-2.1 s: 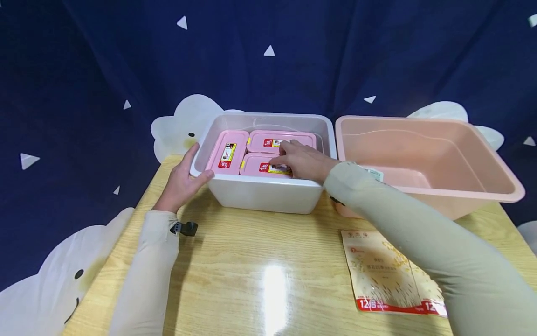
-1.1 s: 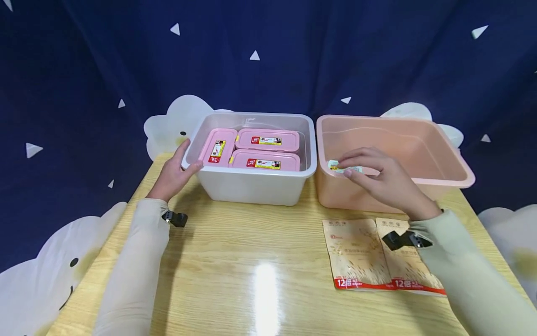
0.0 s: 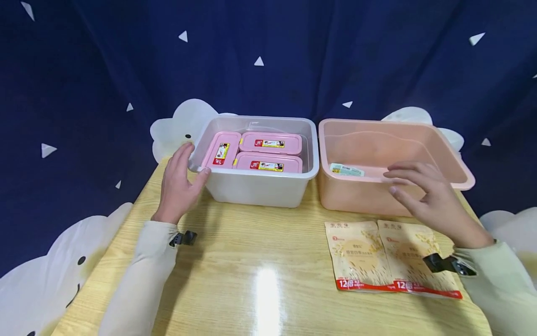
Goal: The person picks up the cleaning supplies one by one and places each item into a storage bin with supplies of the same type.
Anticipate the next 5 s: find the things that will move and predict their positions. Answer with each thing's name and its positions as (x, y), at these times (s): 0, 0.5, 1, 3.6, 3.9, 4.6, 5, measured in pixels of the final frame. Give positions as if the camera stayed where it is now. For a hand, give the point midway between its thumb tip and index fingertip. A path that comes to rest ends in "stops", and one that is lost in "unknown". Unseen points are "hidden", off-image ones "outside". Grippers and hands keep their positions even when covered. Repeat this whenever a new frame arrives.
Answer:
left hand: (204, 157) (245, 170) (306, 192) (344, 234) (343, 234) (340, 230) (346, 226)
right hand: (388, 184) (389, 186) (434, 157) unknown

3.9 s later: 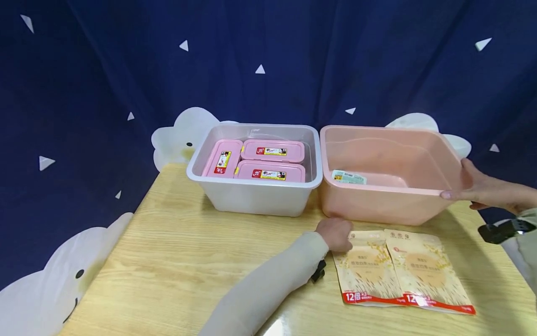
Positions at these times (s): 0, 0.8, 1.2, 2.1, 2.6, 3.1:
cream pouch with red bottom stripe: (366, 267) (362, 264) (363, 264) (364, 264) (376, 232) (389, 216)
left hand: (348, 243) (345, 238) (351, 234) (362, 223) (382, 212) (399, 190)

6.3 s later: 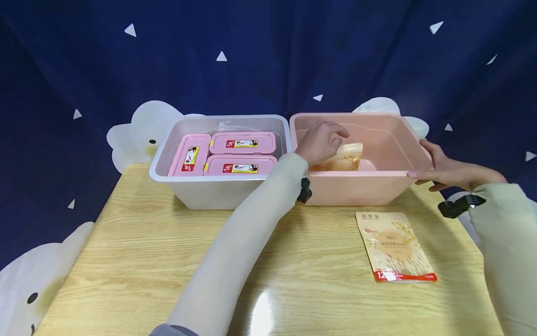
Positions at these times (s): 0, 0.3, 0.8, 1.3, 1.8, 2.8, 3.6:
cream pouch with red bottom stripe: (337, 161) (320, 162) stops
left hand: (349, 138) (366, 149) (378, 209) (372, 224) (370, 222) (375, 222) (375, 221)

